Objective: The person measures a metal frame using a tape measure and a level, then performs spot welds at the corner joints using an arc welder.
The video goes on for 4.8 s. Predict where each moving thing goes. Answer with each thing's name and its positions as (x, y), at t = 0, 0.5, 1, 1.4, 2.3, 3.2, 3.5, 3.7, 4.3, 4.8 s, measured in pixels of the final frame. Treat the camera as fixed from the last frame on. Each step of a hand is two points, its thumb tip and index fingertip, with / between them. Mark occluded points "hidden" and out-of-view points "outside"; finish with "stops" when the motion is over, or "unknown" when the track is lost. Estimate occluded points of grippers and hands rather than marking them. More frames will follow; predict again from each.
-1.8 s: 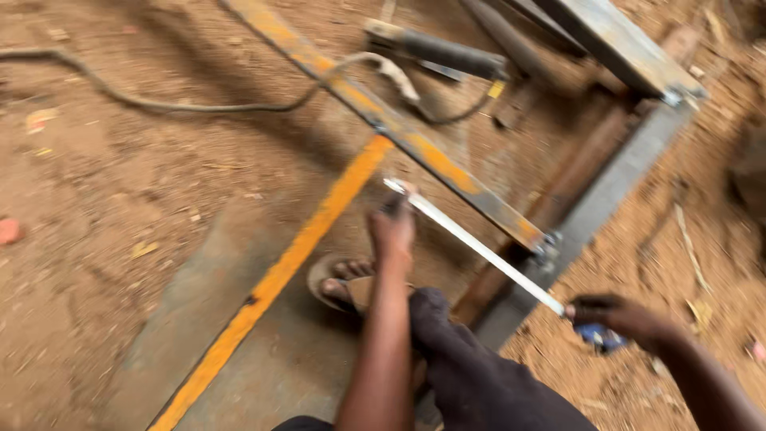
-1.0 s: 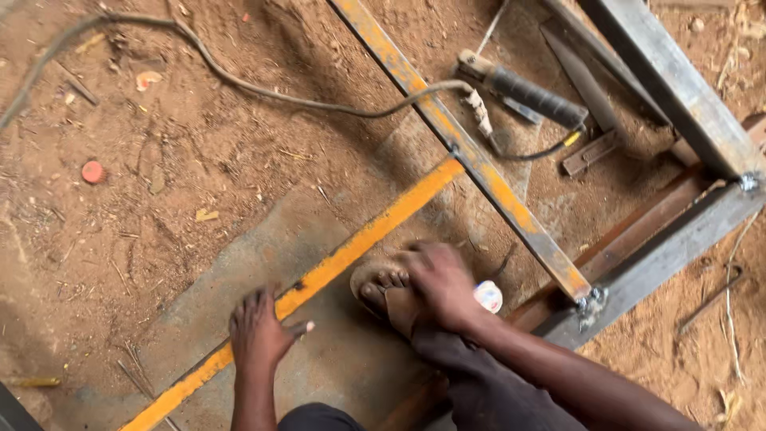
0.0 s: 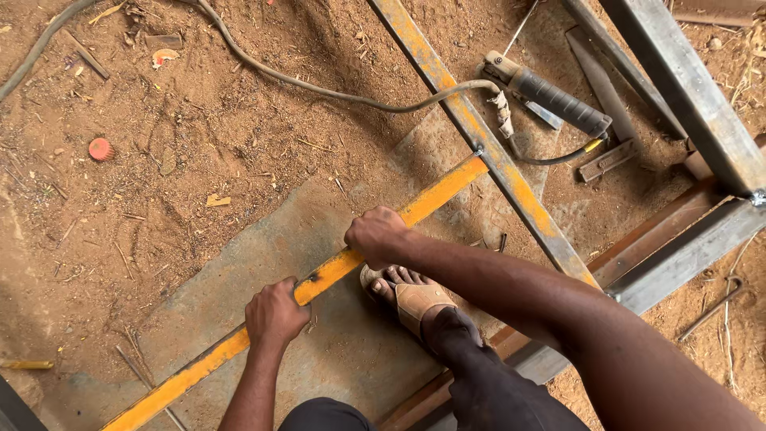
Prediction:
welding electrode holder with cable: (541, 92) (541, 92) (541, 92) (541, 92) (662, 286) (582, 279) (579, 282) (578, 280) (539, 302) (564, 288)
right hand: (377, 242)/(369, 248) (369, 254)/(358, 243) (491, 201)/(499, 165) (497, 191)/(508, 164) (651, 294)/(638, 262) (537, 328)/(579, 292) (538, 332)/(576, 289) (538, 332)/(578, 289) (521, 343)/(557, 301) (533, 330)/(565, 301)

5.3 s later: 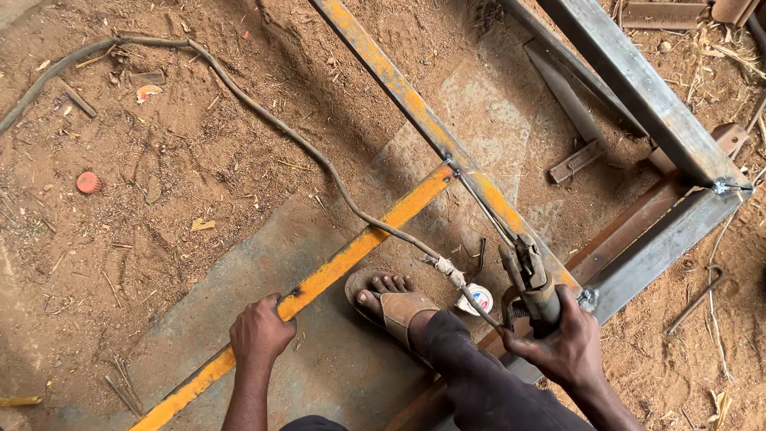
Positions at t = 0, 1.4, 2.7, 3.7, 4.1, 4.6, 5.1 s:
welding electrode holder with cable: (535, 285) (539, 285) (542, 282) (239, 406) outside outside outside
left hand: (289, 322)/(280, 308) (287, 321)/(280, 307) (288, 320)/(276, 308) outside outside outside outside
right hand: (505, 328)/(539, 298) (510, 328)/(540, 284) (507, 329)/(539, 285) (282, 410)/(232, 344) outside outside outside

